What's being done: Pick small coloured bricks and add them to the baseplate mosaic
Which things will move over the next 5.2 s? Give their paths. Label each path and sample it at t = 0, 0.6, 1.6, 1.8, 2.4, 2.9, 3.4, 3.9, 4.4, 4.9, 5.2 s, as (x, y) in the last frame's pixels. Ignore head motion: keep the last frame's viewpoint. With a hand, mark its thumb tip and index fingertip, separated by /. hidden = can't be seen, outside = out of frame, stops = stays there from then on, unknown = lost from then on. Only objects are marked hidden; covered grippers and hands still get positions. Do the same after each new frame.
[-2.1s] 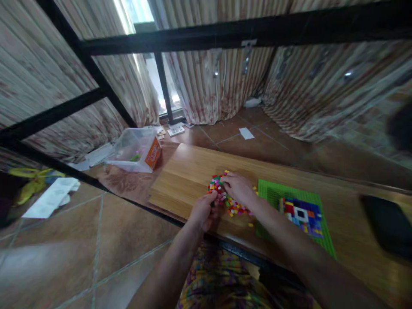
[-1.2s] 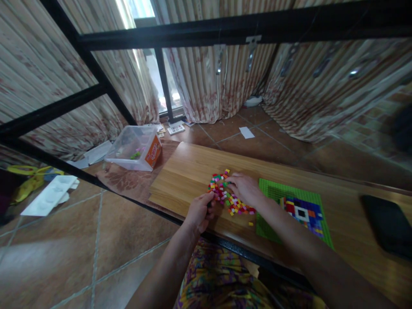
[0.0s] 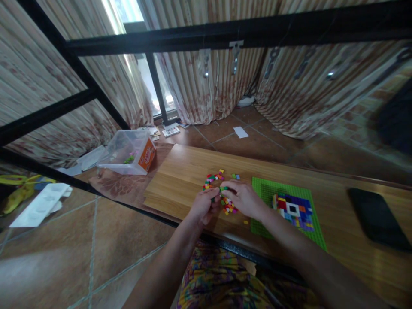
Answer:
handful of dark green bricks: hidden hidden hidden hidden hidden hidden hidden hidden (206, 200) (203, 200) (190, 205)
left hand: (223, 189)/(218, 196) (219, 186)/(220, 191) (219, 186)/(219, 194) (216, 188)/(215, 196) (222, 196)/(222, 202) (226, 194)/(223, 201) (220, 189)/(221, 189) (210, 189)/(212, 194) (206, 187)/(209, 185) (199, 189)/(201, 187) (187, 191)/(190, 198)
right hand: (223, 191)/(220, 194) (228, 187)/(221, 185) (234, 194)/(232, 194) (224, 199)/(220, 199) (223, 194)/(219, 194) (227, 190)/(229, 194) (218, 179)/(215, 177) (214, 180)/(213, 180) (221, 185)/(217, 183) (215, 183)/(211, 186) (214, 173)/(206, 170)

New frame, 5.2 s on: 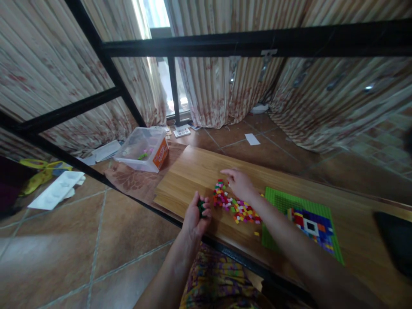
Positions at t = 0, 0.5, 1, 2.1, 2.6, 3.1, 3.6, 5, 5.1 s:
handful of dark green bricks: (201, 208) (204, 209) hidden (229, 214) (227, 216) (231, 207) (220, 217) (221, 214) (224, 215)
left hand: (199, 193)/(201, 200) (206, 191)/(207, 202) (232, 197)/(233, 206) (236, 199)/(235, 208) (238, 201)/(237, 210) (237, 190)/(238, 202) (225, 198)/(228, 208) (228, 198)/(230, 206) (230, 199)/(230, 208)
right hand: (227, 177)/(219, 174) (229, 185)/(224, 186) (235, 201)/(228, 201) (236, 204)/(230, 202) (243, 205)/(237, 202) (244, 204)/(239, 199) (225, 216)/(218, 211) (234, 193)/(230, 191) (236, 191)/(231, 194)

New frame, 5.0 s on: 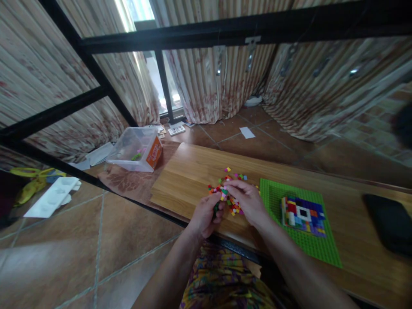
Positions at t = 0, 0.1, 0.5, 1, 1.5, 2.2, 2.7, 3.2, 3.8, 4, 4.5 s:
handful of dark green bricks: (216, 209) (218, 209) (220, 209) (223, 208) (226, 208) (207, 209) (214, 207) (222, 205) (201, 210) (194, 211) (196, 211)
left hand: (222, 192)/(225, 200) (224, 193)/(225, 202) (228, 194)/(228, 204) (224, 185)/(227, 197) (231, 191)/(232, 203) (209, 197)/(216, 200) (222, 194)/(224, 202) (227, 186)/(228, 197) (205, 196)/(208, 202) (197, 196)/(201, 203) (200, 197)/(204, 204)
right hand: (227, 187)/(224, 185) (229, 185)/(225, 188) (232, 183)/(231, 190) (233, 183)/(232, 188) (231, 188)/(230, 198) (225, 187)/(228, 192) (227, 195)/(227, 196) (234, 195)/(231, 197) (218, 189)/(212, 190) (212, 187)/(204, 188) (219, 188)/(215, 192)

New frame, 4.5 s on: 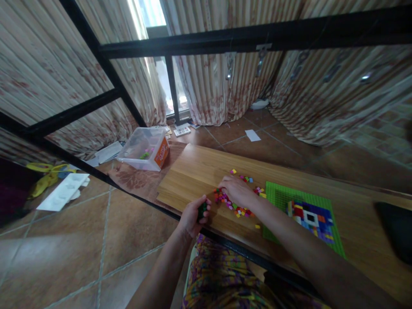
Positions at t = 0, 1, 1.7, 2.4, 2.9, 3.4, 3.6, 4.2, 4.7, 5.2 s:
handful of dark green bricks: (202, 210) (223, 224) (229, 214) (232, 196) (280, 255) (295, 273) (294, 271) hidden hidden (301, 260)
left hand: (206, 197)/(209, 203) (234, 208)/(230, 216) (241, 202)/(236, 207) (239, 185)/(237, 191) (293, 238)/(286, 249) (318, 263)/(302, 272) (315, 260)/(303, 270) (314, 263)/(306, 276) (318, 262)/(312, 278) (314, 251)/(317, 255)
right hand: (225, 189)/(221, 193) (236, 211)/(231, 213) (239, 203)/(235, 204) (299, 231)/(293, 226) (350, 233)/(338, 224) (339, 229)/(327, 218) (341, 228)/(330, 218) (338, 222)/(335, 216) (334, 219)/(332, 217) (353, 254)/(339, 247)

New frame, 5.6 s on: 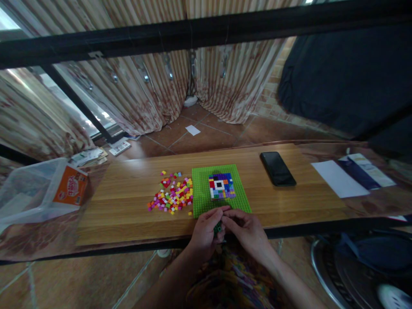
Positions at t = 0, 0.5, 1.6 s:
small green brick: hidden (231, 209) (232, 184)
right hand: (224, 218)/(221, 220) (234, 212)/(232, 209) (234, 185)/(235, 183)

